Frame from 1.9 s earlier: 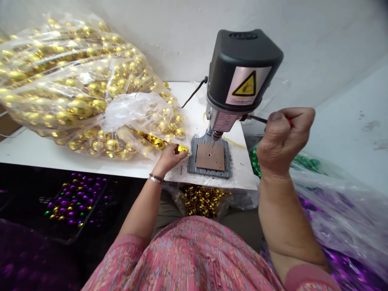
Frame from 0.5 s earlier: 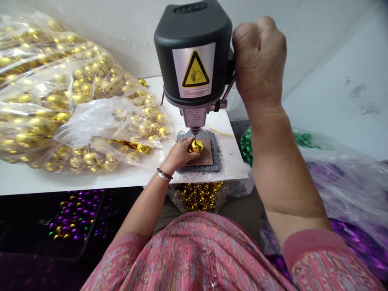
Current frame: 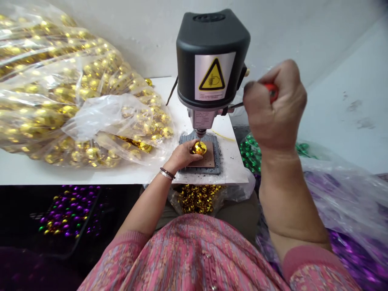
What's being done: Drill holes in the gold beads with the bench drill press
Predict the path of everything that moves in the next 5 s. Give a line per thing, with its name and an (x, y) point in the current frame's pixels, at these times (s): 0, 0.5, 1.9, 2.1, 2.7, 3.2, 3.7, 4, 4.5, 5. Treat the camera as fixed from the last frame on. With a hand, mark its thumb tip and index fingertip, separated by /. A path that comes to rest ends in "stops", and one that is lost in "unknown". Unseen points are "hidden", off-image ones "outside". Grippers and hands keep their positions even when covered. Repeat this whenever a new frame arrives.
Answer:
gold bead: (200, 148) (199, 149) (185, 185) (185, 185) hidden hidden hidden hidden hidden hidden
gold bead: hidden hidden hidden hidden (166, 154) (190, 147) (197, 146) (201, 147) (199, 148) (198, 149)
drill press lever with red knob: (250, 101) (240, 125) (244, 112) (245, 112) (243, 113) (245, 98) (240, 91) (240, 91) (244, 113) (239, 124)
left hand: (201, 157)/(200, 140) (201, 156)/(202, 141) (151, 152)/(153, 146) (151, 144)/(144, 141) (173, 157)/(169, 145) (193, 147)/(191, 143) (198, 151)/(195, 144) (202, 154)/(201, 143) stops
right hand: (249, 80)/(263, 91) (239, 129)/(240, 130) (253, 102)/(257, 111) (253, 103)/(254, 111) (251, 103)/(250, 111) (255, 61)/(266, 80) (251, 39)/(264, 55) (251, 39)/(262, 53) (245, 107)/(252, 115) (238, 132)/(238, 131)

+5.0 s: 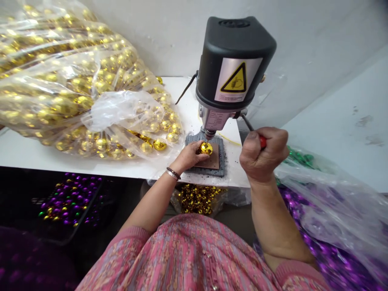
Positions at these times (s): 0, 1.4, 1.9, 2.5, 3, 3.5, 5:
gold bead: (206, 149) (182, 210) hidden hidden hidden hidden hidden
gold bead: (159, 145) (159, 145) (169, 149) (181, 152) (192, 149) (201, 146) (207, 148)
drill press lever with red knob: (251, 128) (257, 114) (257, 115) (258, 115) (255, 96) (252, 98) (254, 125)
left hand: (208, 156)/(206, 142) (155, 147)/(157, 143) (169, 150)/(170, 145) (183, 158)/(178, 144) (194, 151)/(194, 146) (203, 151)/(200, 142) (207, 158)/(207, 142)
right hand: (250, 135)/(249, 135) (277, 98)/(270, 110) (274, 103)/(267, 113) (274, 104)/(266, 113) (275, 49)/(284, 63) (273, 42)/(283, 59) (252, 126)/(255, 130)

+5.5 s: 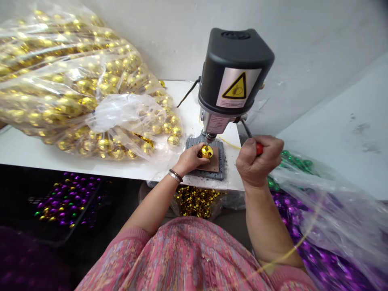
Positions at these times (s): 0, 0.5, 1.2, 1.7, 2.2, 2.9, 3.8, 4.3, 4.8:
gold bead: (207, 152) (205, 153) (196, 215) hidden hidden hidden hidden hidden hidden
gold bead: hidden hidden hidden (172, 149) (185, 151) (198, 149) (206, 151) stops
drill press lever with red knob: (249, 133) (254, 128) (257, 118) (257, 120) (257, 115) (252, 104) (255, 102) (254, 130) (250, 133)
left hand: (208, 160)/(206, 145) (208, 161)/(207, 146) (158, 152)/(164, 148) (176, 154)/(172, 145) (186, 150)/(187, 142) (202, 153)/(197, 143) (207, 160)/(206, 143) stops
right hand: (249, 140)/(251, 141) (263, 124)/(260, 131) (272, 104)/(269, 114) (268, 109)/(267, 116) (272, 94)/(272, 108) (275, 57)/(280, 71) (272, 57)/(283, 73) (252, 135)/(253, 136) (248, 141)/(248, 141)

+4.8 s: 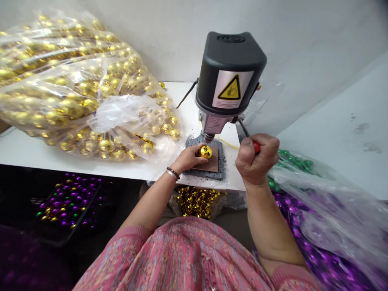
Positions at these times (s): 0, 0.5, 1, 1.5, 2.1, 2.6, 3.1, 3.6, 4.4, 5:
gold bead: (206, 152) (206, 152) (200, 167) hidden hidden hidden hidden hidden hidden hidden
gold bead: hidden hidden hidden (148, 143) (157, 149) (179, 149) (191, 151) (199, 149) (205, 151) (205, 152)
drill press lever with red knob: (247, 133) (242, 137) (254, 118) (252, 121) (251, 122) (252, 118) (254, 101) (252, 101) (256, 106) (248, 132)
left hand: (206, 160)/(207, 145) (207, 161)/(208, 146) (198, 178)/(203, 157) (149, 147)/(146, 145) (160, 154)/(156, 149) (178, 146)/(182, 149) (196, 153)/(193, 147) (204, 150)/(200, 147) (207, 158)/(204, 146) (208, 159)/(206, 148)
right hand: (244, 141)/(245, 141) (243, 145)/(244, 147) (268, 103)/(266, 112) (262, 111)/(262, 117) (260, 115)/(260, 119) (264, 99)/(266, 110) (272, 61)/(278, 76) (272, 56)/(274, 74) (268, 65)/(280, 83) (247, 137)/(247, 138)

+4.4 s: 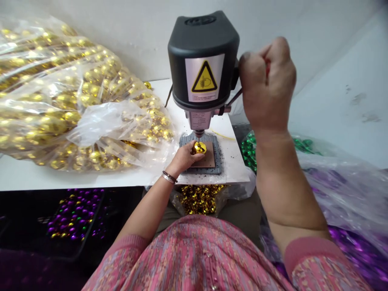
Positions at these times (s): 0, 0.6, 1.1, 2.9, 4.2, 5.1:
gold bead: hidden hidden hidden hidden (175, 155) (192, 148)
drill press lever with red knob: (239, 94) (235, 123) (234, 125) (236, 115) (236, 113) (231, 93)
right hand: (244, 46)/(258, 64) (235, 129)/(236, 129) (234, 136)/(235, 136) (239, 110)/(248, 112) (239, 110)/(241, 113) (240, 40)/(250, 53)

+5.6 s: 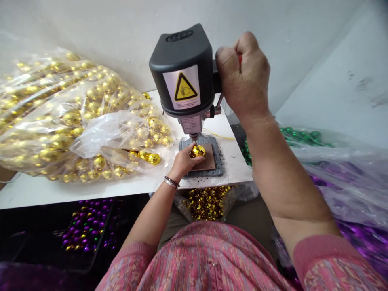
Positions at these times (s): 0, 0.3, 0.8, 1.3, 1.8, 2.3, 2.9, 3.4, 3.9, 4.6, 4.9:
gold bead: (154, 159) (154, 159) (154, 159) (154, 159) (154, 159) (156, 158) (165, 159) (191, 153) (195, 152) (199, 152) (199, 151)
drill press lever with red knob: (221, 97) (227, 115) (226, 125) (225, 128) (225, 108) (227, 110) (227, 109) (225, 99) (221, 97) (225, 100) (226, 119)
left hand: (203, 158)/(198, 143) (204, 158)/(198, 143) (205, 159)/(199, 145) (204, 159)/(199, 144) (202, 167)/(199, 149) (149, 156)/(152, 153) (160, 159)/(166, 152) (194, 157)/(192, 147) (198, 156)/(194, 144) (203, 159)/(199, 144) (203, 159)/(200, 145)
right hand: (219, 52)/(235, 62) (226, 108)/(232, 114) (227, 132)/(227, 132) (226, 138)/(227, 139) (233, 76)/(236, 93) (233, 87)/(236, 98) (233, 88)/(236, 97) (228, 57)/(238, 70) (228, 41)/(231, 54) (225, 62)/(239, 75) (228, 118)/(231, 122)

